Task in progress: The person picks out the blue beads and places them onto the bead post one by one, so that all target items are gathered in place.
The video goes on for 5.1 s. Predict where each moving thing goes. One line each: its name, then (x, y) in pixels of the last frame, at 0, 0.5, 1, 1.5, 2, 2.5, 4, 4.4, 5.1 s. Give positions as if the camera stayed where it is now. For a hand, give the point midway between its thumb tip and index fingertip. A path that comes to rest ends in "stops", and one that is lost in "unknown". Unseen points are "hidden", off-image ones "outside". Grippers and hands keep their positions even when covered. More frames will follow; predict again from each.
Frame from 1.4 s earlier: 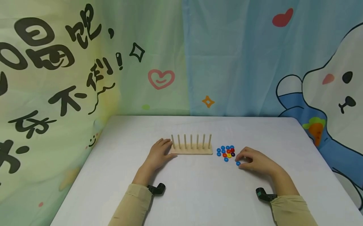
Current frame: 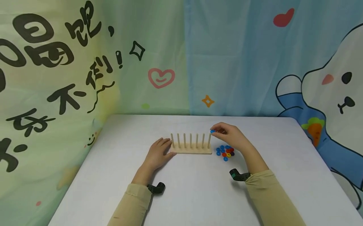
blue bead: (212, 131) (209, 137) (208, 141) (209, 143) (208, 146) stops
right hand: (215, 131) (212, 136) (211, 139) (211, 141) (210, 146) (212, 144) (241, 142) (237, 144) (238, 143)

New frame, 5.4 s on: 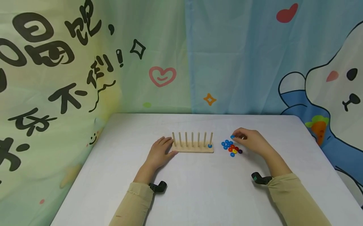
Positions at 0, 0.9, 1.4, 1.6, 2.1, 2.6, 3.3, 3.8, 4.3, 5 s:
blue bead: (233, 137) (213, 131) (211, 136) (211, 139) (210, 144) stops
right hand: (235, 137) (216, 132) (215, 136) (215, 139) (214, 144) (214, 144) (239, 151) (239, 152) (236, 154) (236, 155)

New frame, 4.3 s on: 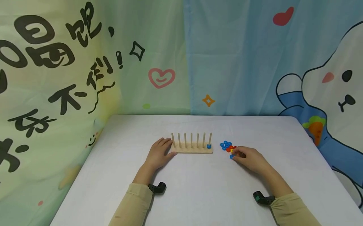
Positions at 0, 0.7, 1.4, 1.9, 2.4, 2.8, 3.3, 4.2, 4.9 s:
blue bead: (231, 156) (232, 156) (221, 140) (211, 132) (210, 137) (209, 140) (209, 144) stops
right hand: (235, 155) (235, 156) (224, 140) (215, 133) (213, 136) (213, 141) (213, 144) (231, 136) (233, 141)

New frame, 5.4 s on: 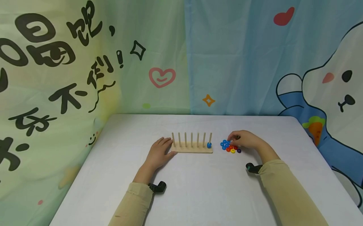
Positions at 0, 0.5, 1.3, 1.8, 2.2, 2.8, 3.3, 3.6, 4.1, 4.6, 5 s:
blue bead: (229, 142) (231, 138) (219, 128) (212, 131) (210, 134) (210, 138) (210, 141) stops
right hand: (232, 141) (234, 137) (222, 129) (216, 132) (215, 134) (214, 138) (214, 141) (213, 142) (215, 140) (227, 134) (228, 138)

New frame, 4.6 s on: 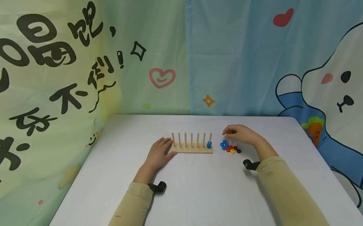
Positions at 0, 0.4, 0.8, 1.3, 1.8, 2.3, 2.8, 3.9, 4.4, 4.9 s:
blue bead: (225, 142) (225, 142) (224, 142) (225, 140) (227, 138) (225, 132) (216, 129) (210, 136) (210, 140) (210, 141)
right hand: (227, 135) (228, 138) (227, 141) (229, 140) (229, 138) (228, 132) (219, 130) (214, 136) (213, 140) (214, 140)

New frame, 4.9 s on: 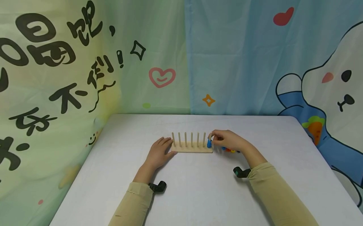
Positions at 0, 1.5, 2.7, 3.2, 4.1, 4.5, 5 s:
blue bead: hidden (226, 143) (228, 139) (225, 132) (211, 132) (210, 135) (210, 139)
right hand: (214, 140) (229, 140) (231, 139) (227, 132) (215, 132) (214, 136) (213, 138)

